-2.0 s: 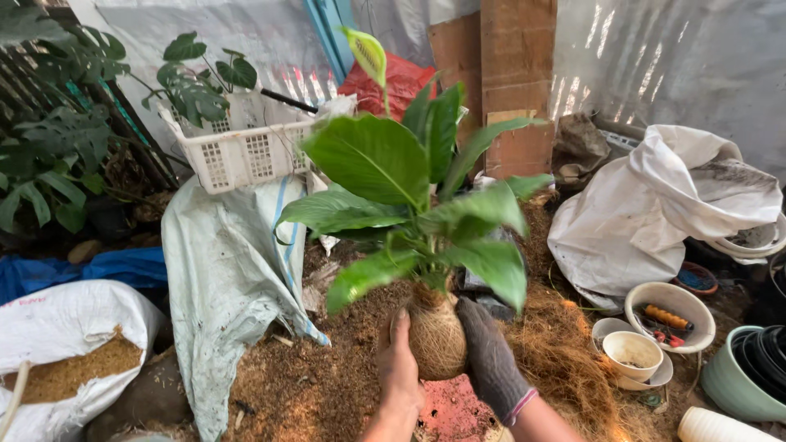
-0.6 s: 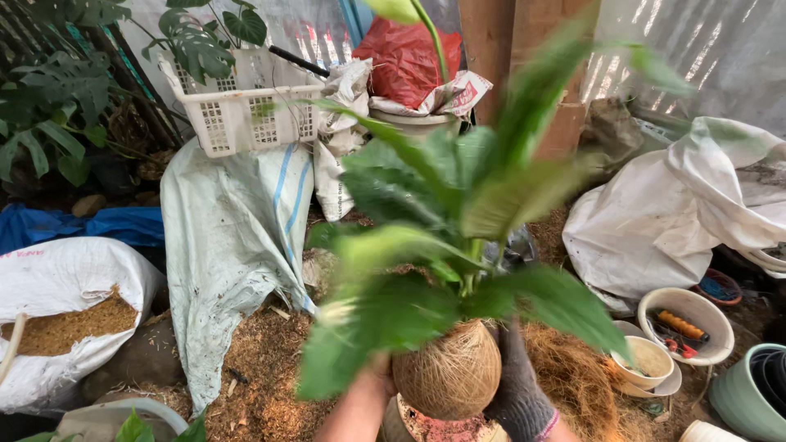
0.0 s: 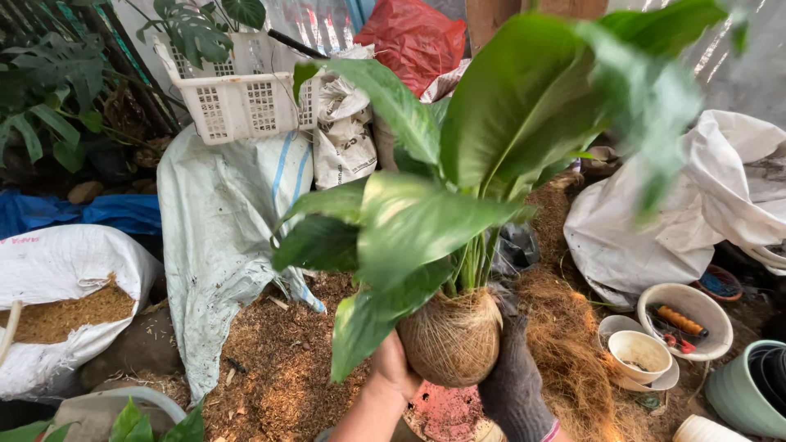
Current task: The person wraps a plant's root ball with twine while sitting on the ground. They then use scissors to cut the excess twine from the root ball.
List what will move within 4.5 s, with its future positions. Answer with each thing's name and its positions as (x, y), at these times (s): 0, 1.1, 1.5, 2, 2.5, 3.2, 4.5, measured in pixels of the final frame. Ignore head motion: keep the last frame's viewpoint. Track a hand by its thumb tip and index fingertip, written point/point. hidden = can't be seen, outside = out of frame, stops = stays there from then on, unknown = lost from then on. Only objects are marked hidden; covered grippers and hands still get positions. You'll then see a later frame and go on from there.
peace lily with twine-wrapped root ball: (450, 331) (489, 337) (493, 348) (514, 311) (459, 336) (477, 342) (462, 332)
left hand: (388, 291)/(428, 288) (473, 340)/(452, 294) (473, 316)/(484, 287) (464, 279)/(477, 277) (403, 302)/(446, 299) (428, 294)/(418, 281) (461, 341)/(438, 292)
right hand: (508, 314)/(477, 300) (534, 297)/(488, 299) (454, 304)/(424, 309) (465, 300)/(435, 300) (541, 300)/(493, 289) (531, 298)/(489, 293) (473, 351)/(492, 295)

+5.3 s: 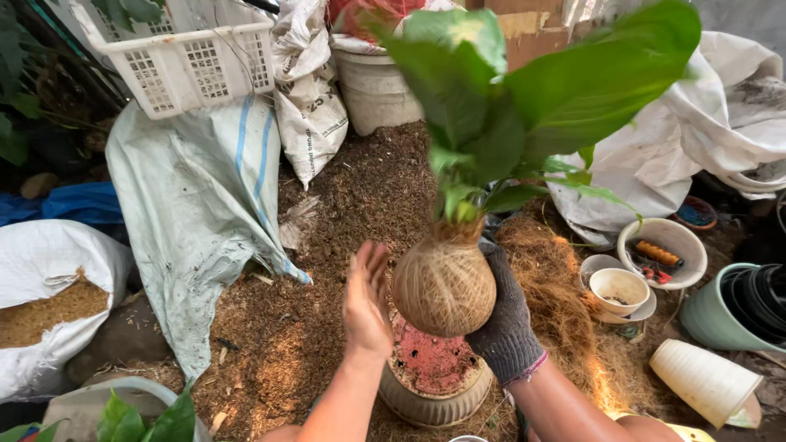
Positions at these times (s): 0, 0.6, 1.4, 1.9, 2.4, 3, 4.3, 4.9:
peace lily with twine-wrapped root ball: (443, 282) (443, 291) (432, 330) (464, 318) (466, 313) (453, 301) (428, 288) (436, 298)
left hand: (361, 259)/(380, 241) (380, 293)/(383, 253) (351, 268)/(387, 264) (413, 305)/(438, 274) (455, 348)/(449, 280) (362, 294)/(417, 287) (362, 283)/(394, 268) (363, 274)/(393, 257)
right hand: (499, 250)/(461, 248) (480, 267)/(463, 263) (459, 305)/(449, 277) (492, 264)/(464, 263) (492, 261)/(453, 265) (478, 269)/(466, 258) (493, 264)/(481, 246) (474, 270)/(475, 234)

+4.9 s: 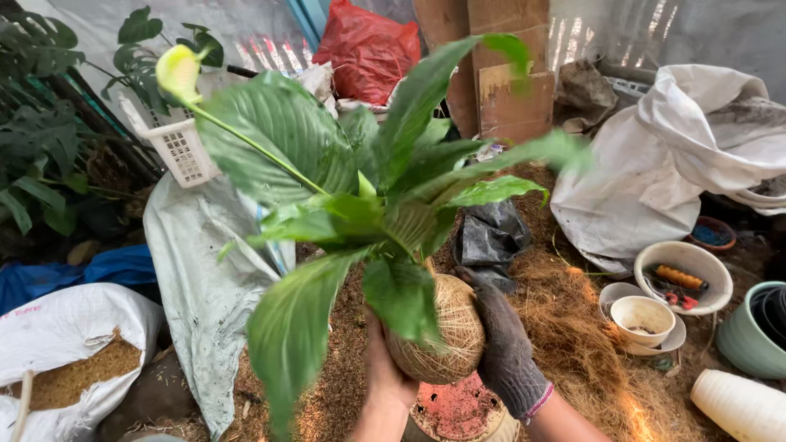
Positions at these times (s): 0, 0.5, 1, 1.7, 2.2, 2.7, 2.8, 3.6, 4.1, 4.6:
peace lily with twine-wrapped root ball: (440, 327) (442, 337) (464, 332) (442, 329) (437, 332) (449, 341) (452, 342) (469, 348) (415, 373) (424, 358)
left hand: (371, 307)/(399, 290) (369, 300)/(392, 284) (374, 302)/(404, 280) (350, 300)/(391, 291) (370, 314)/(416, 298) (375, 316)/(415, 300) (378, 320)/(412, 297) (404, 314)/(436, 302) (360, 359)/(400, 337) (359, 350)/(412, 320)
right hand: (473, 297)/(472, 264) (507, 289)/(464, 282) (497, 280)/(444, 285) (486, 279)/(447, 279) (508, 262)/(452, 275) (495, 274)/(452, 283) (494, 275)/(452, 283) (512, 260)/(499, 255) (467, 283)/(472, 280) (489, 277)/(483, 280)

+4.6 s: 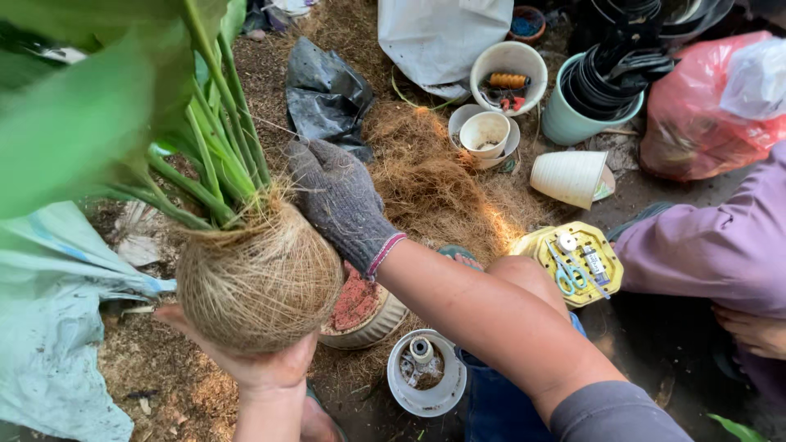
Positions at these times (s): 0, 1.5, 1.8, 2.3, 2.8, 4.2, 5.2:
peace lily with twine-wrapped root ball: (258, 276) (180, 232) (177, 249) (186, 262) (207, 270) (219, 276) (233, 275)
small scissors with light blue handles: (566, 270) hidden hidden (274, 307) (256, 308) (246, 308) (278, 295)
left hand: (160, 316)/(220, 242) (80, 313)/(158, 210) (74, 330)/(143, 223) (88, 340)/(152, 248) (131, 324)/(179, 253) (143, 318)/(191, 248) (154, 313)/(212, 252)

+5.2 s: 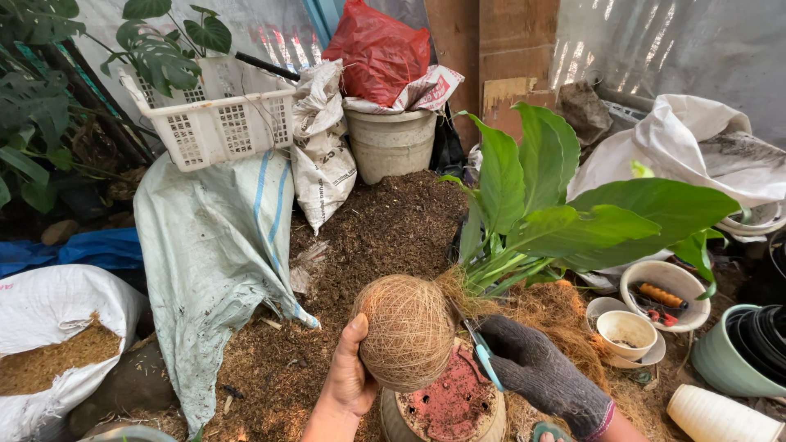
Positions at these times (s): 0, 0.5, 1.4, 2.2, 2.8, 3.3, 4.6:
left hand: (360, 321)/(389, 308) (361, 324)/(387, 305) (366, 320)/(387, 294) (374, 326)/(378, 298) (371, 325)/(384, 297) (372, 328)/(378, 297) (394, 343)/(361, 292)
right hand: (480, 358)/(474, 340) (486, 358)/(473, 343) (477, 356)/(482, 311) (481, 366)/(478, 317) (482, 362)/(484, 318) (485, 350)/(471, 338) (476, 354)/(480, 318)

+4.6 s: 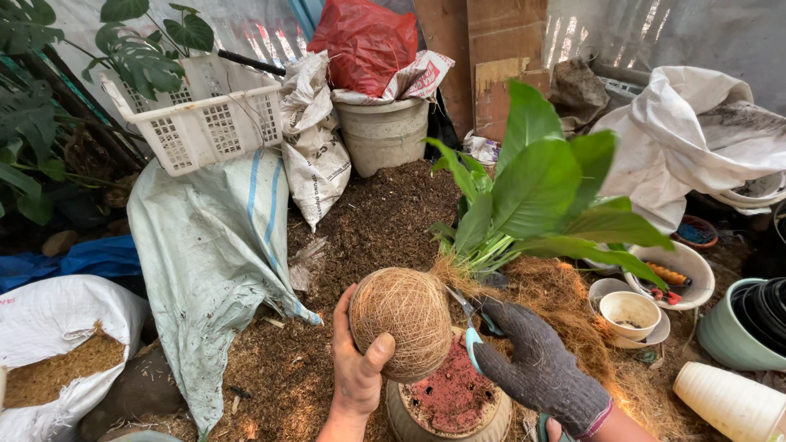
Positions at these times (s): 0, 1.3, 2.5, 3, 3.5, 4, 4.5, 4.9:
small scissors with light blue handles: (472, 325) (475, 331) (485, 336) (479, 334) (476, 333) (480, 339) (488, 335) (490, 331)
left hand: (389, 339)/(356, 289) (396, 347)/(355, 287) (391, 345)/(353, 289) (384, 344)/(356, 288) (385, 347)/(360, 291) (382, 344)/(363, 289) (393, 348)/(357, 289) (403, 352)/(354, 288)
right hand: (473, 345)/(477, 309) (479, 345)/(479, 337) (494, 347)/(477, 335) (487, 348)/(475, 321) (479, 348)/(480, 343) (481, 349)/(469, 331) (498, 351)/(478, 335) (500, 344)/(482, 327)

